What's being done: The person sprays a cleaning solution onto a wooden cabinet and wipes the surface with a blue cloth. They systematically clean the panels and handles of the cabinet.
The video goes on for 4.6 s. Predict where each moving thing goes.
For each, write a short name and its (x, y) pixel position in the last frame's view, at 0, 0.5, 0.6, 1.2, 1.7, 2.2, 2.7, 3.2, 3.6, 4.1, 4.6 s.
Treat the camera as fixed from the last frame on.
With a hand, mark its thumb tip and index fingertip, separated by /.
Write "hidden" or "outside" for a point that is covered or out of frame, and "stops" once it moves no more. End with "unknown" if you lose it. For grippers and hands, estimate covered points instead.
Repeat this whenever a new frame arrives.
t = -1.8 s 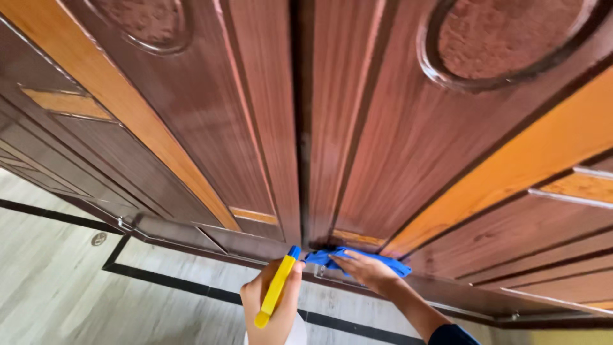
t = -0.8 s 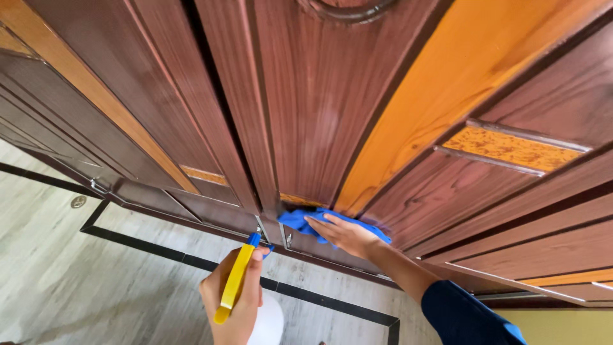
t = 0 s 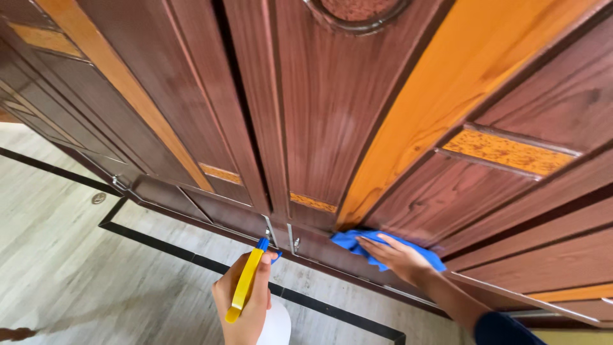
white spray bottle with yellow and blue nozzle: (257, 295) (195, 286) (194, 281) (220, 269) (226, 275) (188, 272) outside outside outside hidden hidden
blue cloth: (385, 249) (292, 210) (285, 197) (326, 144) (375, 217) (439, 78) outside outside hidden hidden hidden
left hand: (265, 256)/(274, 259) (206, 252)/(217, 254) (206, 247)/(217, 248) (231, 230)/(241, 234) (240, 236)/(250, 240) (189, 184)/(210, 189) outside unknown
right hand: (388, 257)/(362, 241) (303, 221)/(279, 206) (303, 210)/(276, 194) (326, 173)/(311, 140) (381, 230)/(360, 208) (408, 127)/(409, 87) (276, 20)/outside outside unknown

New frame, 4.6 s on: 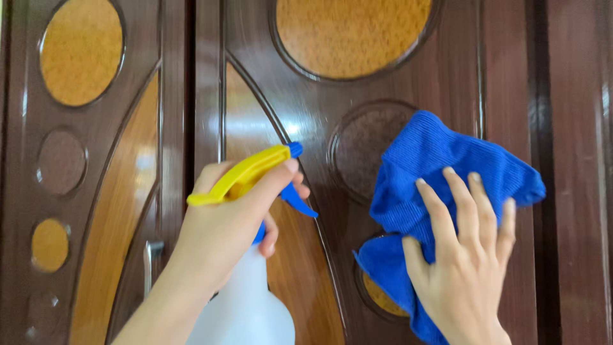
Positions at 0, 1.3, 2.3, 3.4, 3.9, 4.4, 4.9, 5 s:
white spray bottle with yellow and blue nozzle: (241, 270) (242, 137) (189, 97) (258, 108) (206, 116) (201, 121) (228, 165) (223, 167)
blue cloth: (443, 206) (441, 80) outside outside outside (260, 59) (459, 11) (469, 15)
left hand: (290, 161)/(294, 172) outside outside outside outside outside (272, 3)/(269, 19) (263, 4)/(260, 23)
right hand: (408, 235)/(423, 183) (402, 84)/(451, 35) (233, 26)/outside outside (280, 35)/outside (236, 92)/(234, 49) (423, 49)/outside (433, 50)/(456, 1)

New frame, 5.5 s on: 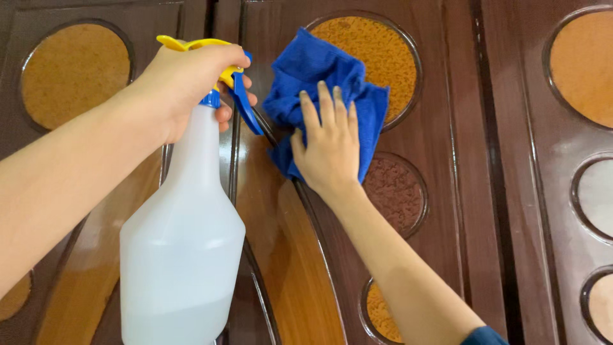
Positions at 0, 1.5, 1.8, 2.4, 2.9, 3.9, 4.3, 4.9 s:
white spray bottle with yellow and blue nozzle: (188, 207) (192, 200) (171, 182) (187, 151) (229, 156) (227, 182) (226, 199) (190, 213)
blue cloth: (324, 103) (424, 91) (314, 74) (265, 35) (432, 8) (314, 105) (463, 95) (284, 134)
left hand: (244, 58)/(241, 69) (234, 45)/(233, 64) (206, 23)/(207, 47) (221, 23)/(214, 24) (270, 32)/(266, 34) (272, 39)/(268, 49) (272, 65)/(268, 75) (237, 76)/(234, 87)
right hand: (299, 133)/(306, 92) (379, 98)/(411, 67) (283, 100)/(292, 58) (245, 70)/(240, 28) (395, 26)/outside (291, 135)/(284, 90) (420, 99)/(452, 69) (246, 158)/(250, 113)

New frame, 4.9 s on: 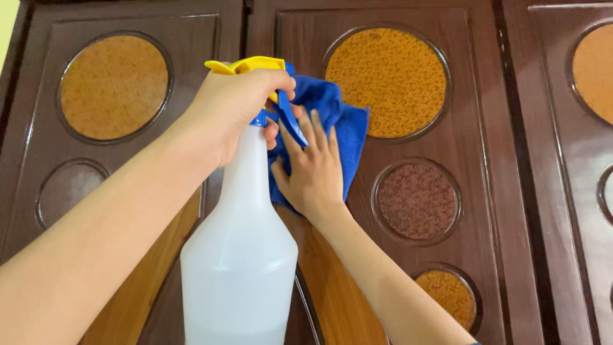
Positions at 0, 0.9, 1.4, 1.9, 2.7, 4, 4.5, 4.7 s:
white spray bottle with yellow and blue nozzle: (241, 217) (252, 266) (233, 275) (259, 295) (227, 328) outside (218, 339) outside
blue cloth: (318, 139) (502, 163) (315, 204) (411, 230) (436, 198) (404, 299) (337, 167) (376, 236)
left hand: (288, 86)/(283, 95) (297, 142)/(294, 147) (280, 151)/(282, 157) (304, 175)/(302, 177) (270, 231)/(272, 241) (262, 261)/(271, 270) (255, 259)/(266, 268) (271, 267)/(282, 278)
right hand: (280, 162)/(286, 119) (457, 173)/(486, 140) (276, 235)/(282, 189) (389, 253)/(388, 206) (396, 211)/(418, 173) (370, 323)/(367, 270) (315, 199)/(312, 154) (347, 265)/(348, 214)

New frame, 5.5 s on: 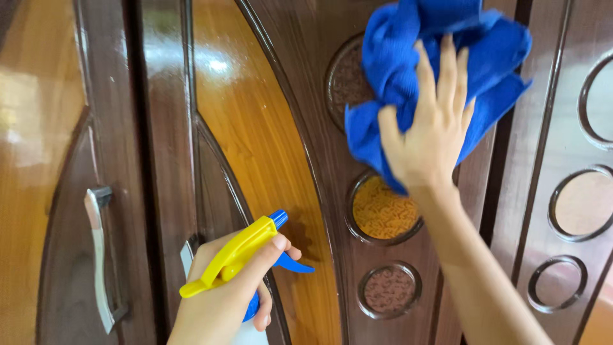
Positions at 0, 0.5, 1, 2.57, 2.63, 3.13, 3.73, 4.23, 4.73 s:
white spray bottle with yellow and blue nozzle: (245, 287) outside outside outside outside outside outside outside outside
blue cloth: (433, 81) (433, 249) (377, 139) (176, 120) (177, 133) (167, 172) (212, 156) (287, 329) (264, 209)
left hand: (277, 241)/(279, 234) (290, 283)/(295, 289) (232, 315)/(241, 320) outside outside outside outside outside outside
right hand: (390, 112)/(420, 46) (391, 268)/(421, 222) (330, 167)/(356, 110) (143, 115)/(137, 74) (148, 132)/(134, 85) (141, 209)/(136, 161) (204, 184)/(190, 142) outside/(274, 325) (228, 240)/(235, 196)

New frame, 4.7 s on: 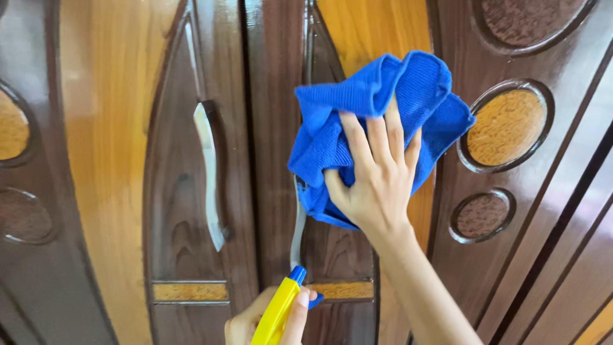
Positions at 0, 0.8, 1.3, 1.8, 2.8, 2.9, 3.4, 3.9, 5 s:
white spray bottle with yellow and blue nozzle: (280, 310) (329, 317) (391, 317) (404, 328) outside outside outside outside outside
blue cloth: (375, 132) (516, 142) (480, 242) (563, 138) (409, 240) (392, 279) (376, 228) (382, 312) (350, 285)
left hand: (301, 294)/(300, 292) (353, 297)/(353, 300) (415, 293)/(415, 292) (425, 300)/(421, 300) (391, 326)/(391, 329) (382, 333)/(381, 336) outside/(290, 344) (274, 342)/(277, 338) outside/(265, 344)
right hand: (330, 166)/(345, 118) (462, 156)/(526, 112) (434, 252)/(483, 230) (509, 158)/(568, 117) (378, 272)/(393, 243) (366, 309)/(374, 277) (342, 251)/(350, 217) (390, 301)/(385, 251) (333, 298)/(331, 276)

